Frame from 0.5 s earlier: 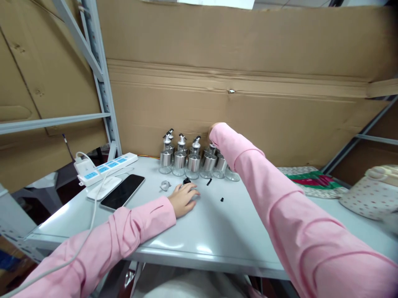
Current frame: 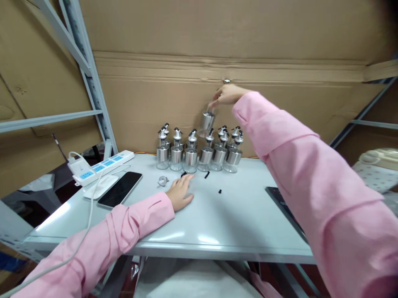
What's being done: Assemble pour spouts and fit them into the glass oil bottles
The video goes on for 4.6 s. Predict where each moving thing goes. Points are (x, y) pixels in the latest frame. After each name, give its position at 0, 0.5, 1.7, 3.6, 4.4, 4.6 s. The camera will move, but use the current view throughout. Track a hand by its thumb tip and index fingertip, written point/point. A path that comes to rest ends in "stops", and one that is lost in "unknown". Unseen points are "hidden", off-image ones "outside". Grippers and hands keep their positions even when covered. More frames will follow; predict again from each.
assembled silver and black pour spout: hidden hidden (214, 162) (206, 166) (208, 137) (208, 137)
glass oil bottle with steel sleeve: (208, 122) hidden (203, 197) (202, 197) (206, 157) (206, 157)
left hand: (192, 196)/(195, 176) (199, 214)/(195, 170) (207, 220)/(209, 196) (207, 217)/(212, 193) (206, 203)/(203, 187) (206, 204)/(203, 189)

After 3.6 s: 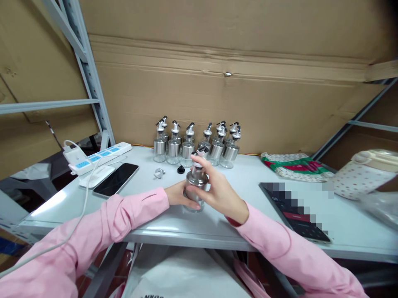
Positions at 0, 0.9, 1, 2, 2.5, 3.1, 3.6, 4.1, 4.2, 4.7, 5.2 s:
assembled silver and black pour spout: (200, 157) (206, 130) stops
glass oil bottle with steel sleeve: (195, 188) (202, 151) stops
silver spout body: (159, 173) (159, 173) (159, 173) (178, 180) (190, 184) (189, 184) (196, 182) stops
small black nozzle tip: (215, 185) (215, 185) (215, 185) (215, 185) (215, 185) (215, 185) (215, 185) (215, 185) (215, 184) (208, 172) (204, 175)
left hand: (201, 208)/(207, 186) (200, 195)/(198, 181) (200, 196)/(198, 182) (185, 184)/(175, 178) (195, 192)/(192, 180) (195, 191)/(191, 189) (197, 198)/(201, 186) (198, 196)/(201, 188) stops
right hand: (191, 188)/(190, 158) (199, 146)/(202, 131) (199, 147)/(202, 132) (210, 163)/(209, 165) (196, 182)/(198, 185) (195, 179)/(194, 180) (200, 178)/(198, 177) (217, 181)/(215, 180) (219, 185)/(214, 183) (209, 174)/(206, 175) (206, 178)/(206, 174)

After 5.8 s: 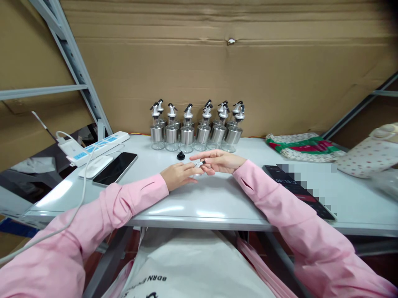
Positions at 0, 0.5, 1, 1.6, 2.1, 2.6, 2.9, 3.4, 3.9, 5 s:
silver spout body: (198, 167) (200, 167) (199, 168) (202, 160) (201, 152) (199, 151) (200, 148) (202, 156) (198, 160) (197, 163)
black ribbed stopper: (180, 156) (180, 156) (180, 156) (180, 156) (180, 160) (179, 159) (180, 159) (194, 163) (194, 163) (193, 166)
left hand: (198, 182)/(201, 174) (198, 185)/(200, 176) (198, 184)/(201, 175) (177, 161)/(181, 147) (181, 165)/(185, 160) (180, 165)/(183, 156) (181, 162)/(183, 158) (190, 166)/(198, 157) (190, 166)/(197, 155) (191, 173)/(197, 159)
right hand: (205, 162)/(192, 159) (207, 166)/(197, 165) (205, 167)/(198, 165) (202, 154)/(203, 154) (203, 147)/(204, 148) (202, 148)/(201, 149) (203, 146)/(201, 147) (204, 151)/(203, 153) (200, 156)/(202, 158) (196, 160)/(193, 158)

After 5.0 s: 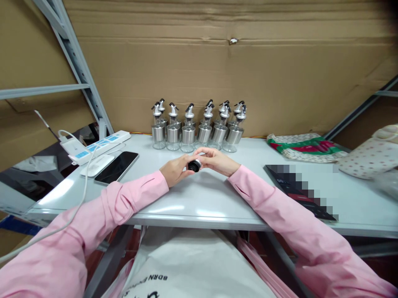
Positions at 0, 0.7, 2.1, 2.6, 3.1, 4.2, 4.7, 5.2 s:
silver spout body: (198, 162) (199, 162) (198, 160) (190, 163) (191, 161) (190, 167) (191, 156) (189, 156)
black ribbed stopper: (194, 166) (195, 170) (195, 162) (189, 165) (190, 163) (189, 170) (191, 159) (185, 160)
left hand: (192, 173)/(198, 159) (196, 179)/(201, 166) (192, 167)/(199, 154) (188, 168)/(187, 157) (190, 169)/(189, 157) (190, 175)/(189, 169) (192, 164)/(192, 153) (185, 164)/(193, 158)
right hand: (197, 159)/(194, 158) (194, 161)/(196, 161) (197, 156)/(193, 161) (192, 170)/(189, 161) (191, 169)/(193, 160) (192, 176)/(193, 168) (193, 166)/(198, 158) (206, 150)/(199, 149)

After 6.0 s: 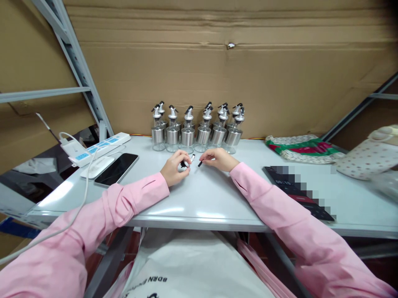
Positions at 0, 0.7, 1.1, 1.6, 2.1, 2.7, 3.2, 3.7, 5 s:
thin black spout lever: (201, 163) (197, 162) (198, 162) (200, 162) (200, 162) (197, 159) (198, 160) (198, 160) (192, 165)
left hand: (188, 168)/(190, 165) (191, 168)/(194, 159) (192, 169)/(196, 163) (192, 169)/(195, 162) (193, 169)/(194, 163) (193, 169)/(194, 158) stops
right hand: (203, 162)/(199, 162) (199, 162)/(198, 158) (199, 159)/(198, 156) (198, 159)/(204, 156) (198, 157)/(201, 156) (200, 165)/(194, 154) (200, 164)/(195, 155) (199, 165)/(197, 155) (196, 164)/(195, 160)

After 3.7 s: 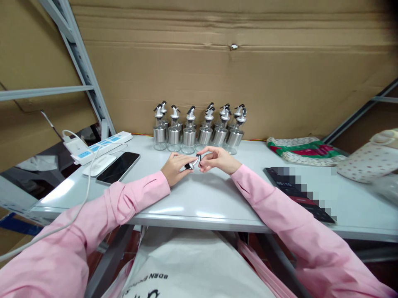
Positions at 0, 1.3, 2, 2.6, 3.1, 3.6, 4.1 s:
silver spout body: (193, 164) (192, 163) (188, 169) (188, 169) (187, 172) stops
black ribbed stopper: (188, 166) (188, 165) (183, 174) (183, 173) (182, 176) stops
small black nozzle tip: (198, 156) hidden (196, 166) stops
thin black spout lever: (200, 160) (194, 165) (191, 161) (191, 164) (191, 167) stops
left hand: (194, 170)/(197, 160) (187, 168)/(197, 158) (188, 155)/(195, 167) (192, 158)/(194, 169) (196, 162)/(195, 169) stops
right hand: (200, 164)/(198, 156) (197, 164)/(196, 160) (197, 164)/(198, 160) (195, 169)/(198, 165) (195, 172)/(198, 167) (194, 170)/(197, 167) (194, 168)/(196, 168)

